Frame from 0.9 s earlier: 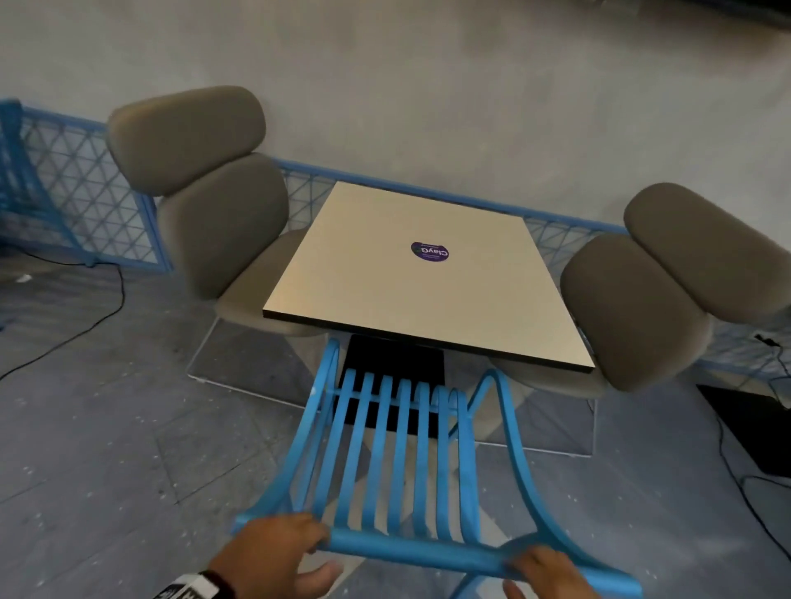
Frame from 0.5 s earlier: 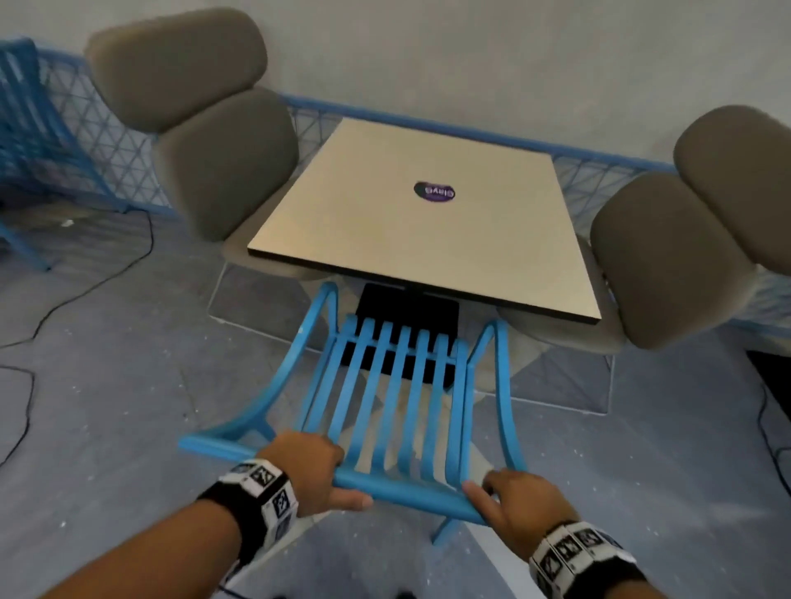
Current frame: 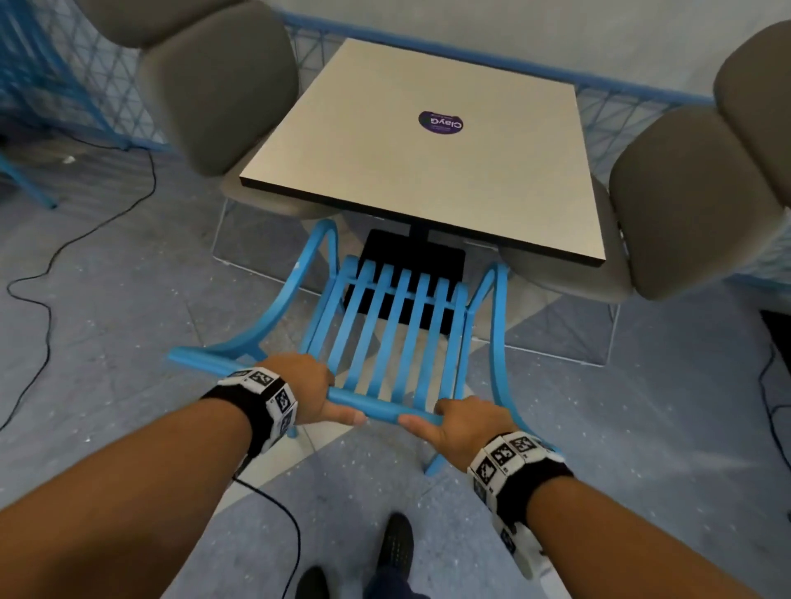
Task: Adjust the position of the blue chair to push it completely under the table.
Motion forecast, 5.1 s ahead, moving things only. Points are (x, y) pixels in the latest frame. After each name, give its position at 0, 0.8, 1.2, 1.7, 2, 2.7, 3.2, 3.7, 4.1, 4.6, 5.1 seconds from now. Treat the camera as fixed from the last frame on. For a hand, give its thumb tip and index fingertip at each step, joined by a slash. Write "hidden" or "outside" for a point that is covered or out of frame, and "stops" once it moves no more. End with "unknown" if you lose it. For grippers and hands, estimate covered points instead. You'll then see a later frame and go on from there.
blue slatted armchair: (386, 346) (331, 392) (350, 378) (374, 365) (400, 350) (432, 311) (439, 310) (451, 312) (451, 295) (445, 272) (418, 257)
left hand: (368, 421)/(317, 408) (378, 499)/(318, 484) (394, 483)/(328, 473) (438, 452)/(371, 452) (475, 431)/(411, 429) (489, 374)/(428, 374) (493, 374)/(433, 374) (514, 371)/(452, 373) (501, 349)/(441, 351) (465, 322)/(409, 318) (429, 297)/(380, 292)
right hand: (400, 420)/(437, 419) (396, 494)/(451, 472) (411, 473)/(465, 448) (457, 444)/(495, 425) (493, 420)/(527, 411) (505, 366)/(536, 375) (512, 368)/(542, 373) (534, 366)/(559, 370) (521, 348)/(553, 355) (488, 326)/(519, 333) (451, 302)/(487, 316)

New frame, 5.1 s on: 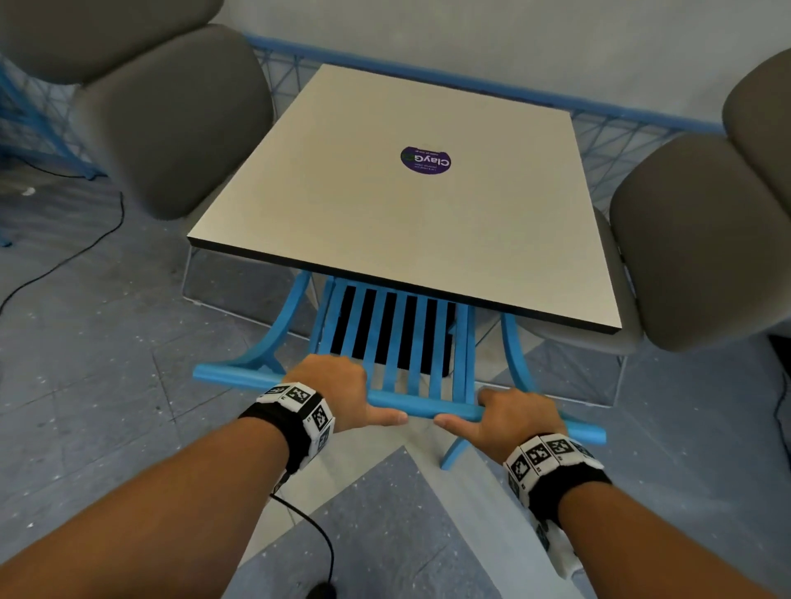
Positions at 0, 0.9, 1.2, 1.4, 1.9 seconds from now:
blue slatted armchair: (395, 356) (384, 351) (386, 351) (386, 352) (378, 359)
left hand: (410, 416)/(348, 404) (391, 413)/(330, 397) (394, 412)/(334, 397) (392, 411)/(331, 397) (371, 421)/(354, 366)
right hand: (438, 422)/(484, 425) (420, 417)/(470, 422) (420, 416)/(470, 424) (420, 415)/(471, 425) (423, 415)/(465, 400)

